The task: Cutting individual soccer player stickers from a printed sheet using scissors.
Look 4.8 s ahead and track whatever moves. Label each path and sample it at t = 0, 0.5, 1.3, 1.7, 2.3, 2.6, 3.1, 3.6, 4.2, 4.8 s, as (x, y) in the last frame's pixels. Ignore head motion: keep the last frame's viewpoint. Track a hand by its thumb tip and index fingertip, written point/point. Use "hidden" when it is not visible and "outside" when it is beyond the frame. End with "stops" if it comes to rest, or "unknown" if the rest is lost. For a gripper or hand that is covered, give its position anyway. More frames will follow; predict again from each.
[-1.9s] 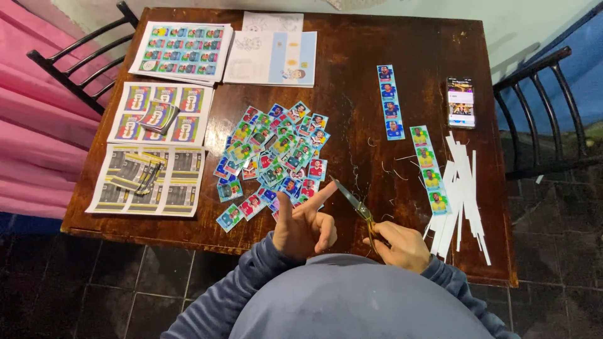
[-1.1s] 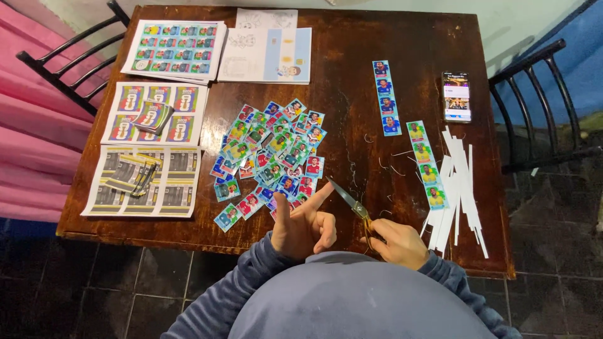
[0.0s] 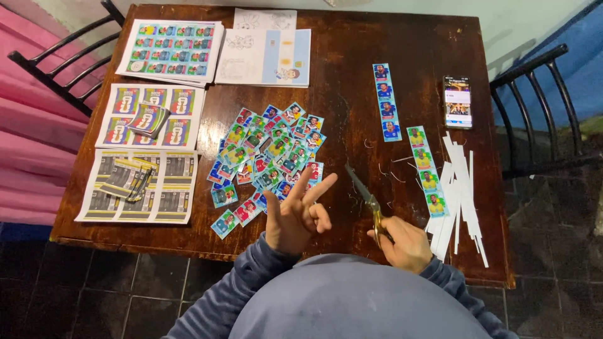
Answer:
gold-handled scissors: (372, 203) (362, 210) (361, 209) (361, 210) (363, 208) (360, 210) (360, 209) (356, 218) (356, 217) (358, 213)
left hand: (259, 192)/(312, 166) (266, 191)/(319, 171) (268, 191)/(321, 172) (268, 191)/(321, 171) (262, 189)/(302, 163) (267, 188)/(304, 162) (264, 187)/(302, 162) (240, 188)/(286, 155) (241, 190)/(292, 155) (244, 187)/(298, 159)
right hand: (370, 233)/(381, 228) (364, 240)/(375, 233) (364, 239)/(377, 233) (364, 239)/(375, 233) (367, 237)/(374, 232) (364, 239)/(372, 233) stops

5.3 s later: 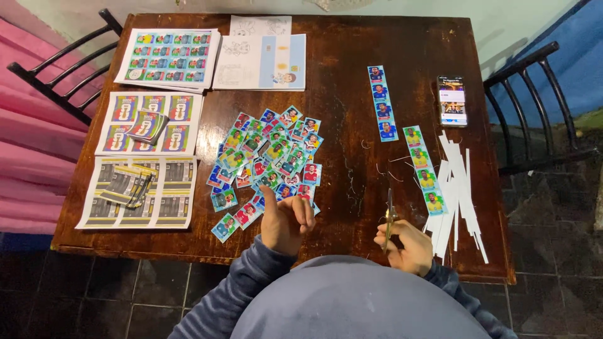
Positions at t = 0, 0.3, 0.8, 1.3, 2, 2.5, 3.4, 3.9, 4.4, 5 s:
gold-handled scissors: (389, 216) (390, 215) (384, 211) (358, 217) (372, 207) (367, 210) (355, 220) (360, 211) stops
left hand: (258, 186)/(296, 222) (255, 187)/(292, 222) (259, 188)/(292, 226) (307, 196)/(308, 245) (277, 188)/(331, 187) (258, 191)/(322, 177) (306, 198)/(335, 193) (265, 192)/(329, 181) (265, 192)/(331, 182) (255, 190)/(312, 168)
right hand: (376, 236)/(382, 226) (377, 235)/(384, 225) (378, 234)/(380, 222) (371, 238)/(370, 226) (374, 232)/(379, 222) (367, 234)/(375, 223) (367, 243)/(368, 231) (369, 237)/(367, 224) stops

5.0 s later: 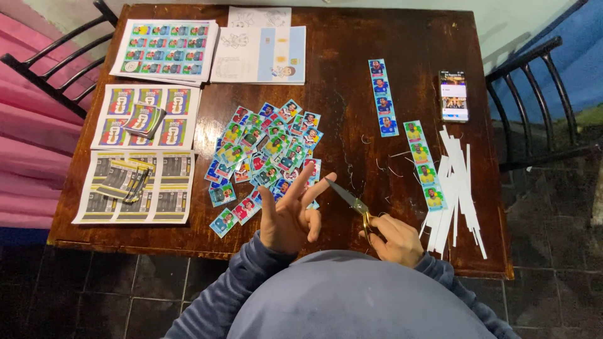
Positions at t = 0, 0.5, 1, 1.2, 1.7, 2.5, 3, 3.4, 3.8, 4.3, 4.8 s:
gold-handled scissors: (360, 207) (452, 175) (450, 173) (447, 181) (470, 189) (526, 230) (436, 181) (367, 141) (307, 144) (294, 208) (280, 197)
strip of yellow-and-green player stickers: (425, 165) (423, 161) (422, 157) (419, 158) (437, 156) (475, 180) (384, 163) (255, 211) (219, 199) (209, 183) (209, 178)
left hand: (254, 187)/(311, 164) (302, 211)/(316, 198) (311, 216)/(319, 202) (312, 217)/(321, 205) (328, 211)/(332, 204) (391, 190)/(404, 170) (367, 165)/(388, 142) (293, 221)/(274, 203) (262, 208)/(261, 193) (242, 177)/(246, 170) (245, 176)/(246, 170)
right hand: (366, 233)/(370, 223) (431, 196)/(460, 193) (443, 190)/(453, 192) (443, 200)/(452, 198) (450, 199)/(463, 202) (475, 239)/(490, 240) (399, 216)/(408, 211) (354, 163)/(356, 162) (296, 180)/(302, 175) (301, 235)/(304, 237) (287, 217)/(294, 224)

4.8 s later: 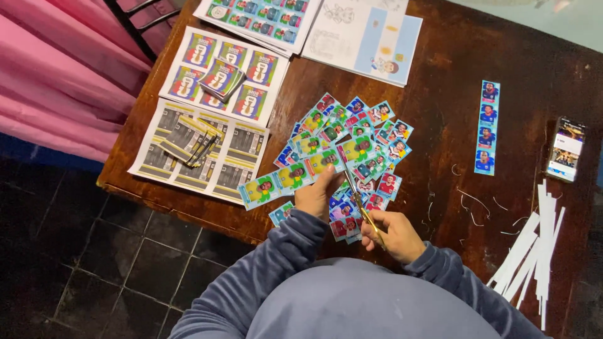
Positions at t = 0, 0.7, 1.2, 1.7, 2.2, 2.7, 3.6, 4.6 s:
gold-handled scissors: (358, 201) (357, 200) (355, 197) (355, 197) (355, 197) (369, 172) (346, 203) (347, 203)
strip of yellow-and-green player stickers: (308, 169) (309, 170) (310, 170) (309, 170) (311, 172) (302, 186) (307, 170) (314, 171)
left hand: (330, 170)/(329, 162) (331, 168)/(332, 164) (331, 169)/(331, 164) (330, 169)/(330, 165) (332, 172)/(332, 169) (334, 182)/(336, 179) (310, 175)/(312, 170) (315, 178)/(317, 171)
right hand: (363, 226)/(365, 233) (361, 225)/(363, 233) (361, 226)/(363, 233) (361, 226)/(361, 232) (360, 225)/(360, 232) (363, 200)/(362, 203) (351, 232)/(354, 236) (352, 229)/(356, 235)

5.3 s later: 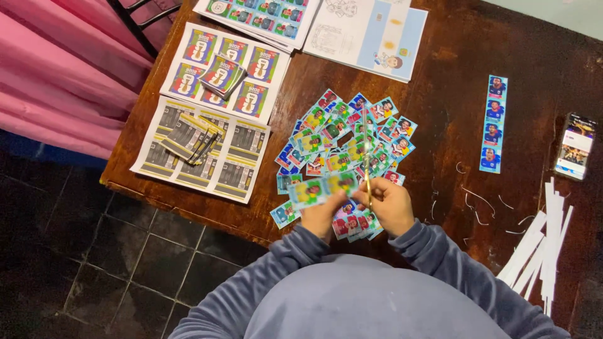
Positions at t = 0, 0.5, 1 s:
gold-handled scissors: (367, 162) (380, 188) (356, 200)
strip of yellow-and-green player stickers: (323, 188) (328, 161) (337, 164)
left hand: (335, 191)/(337, 185) (315, 174)/(315, 167) (322, 175)/(323, 167)
right hand: (358, 195)/(359, 192) (378, 216)/(380, 220) (365, 231)/(370, 235)

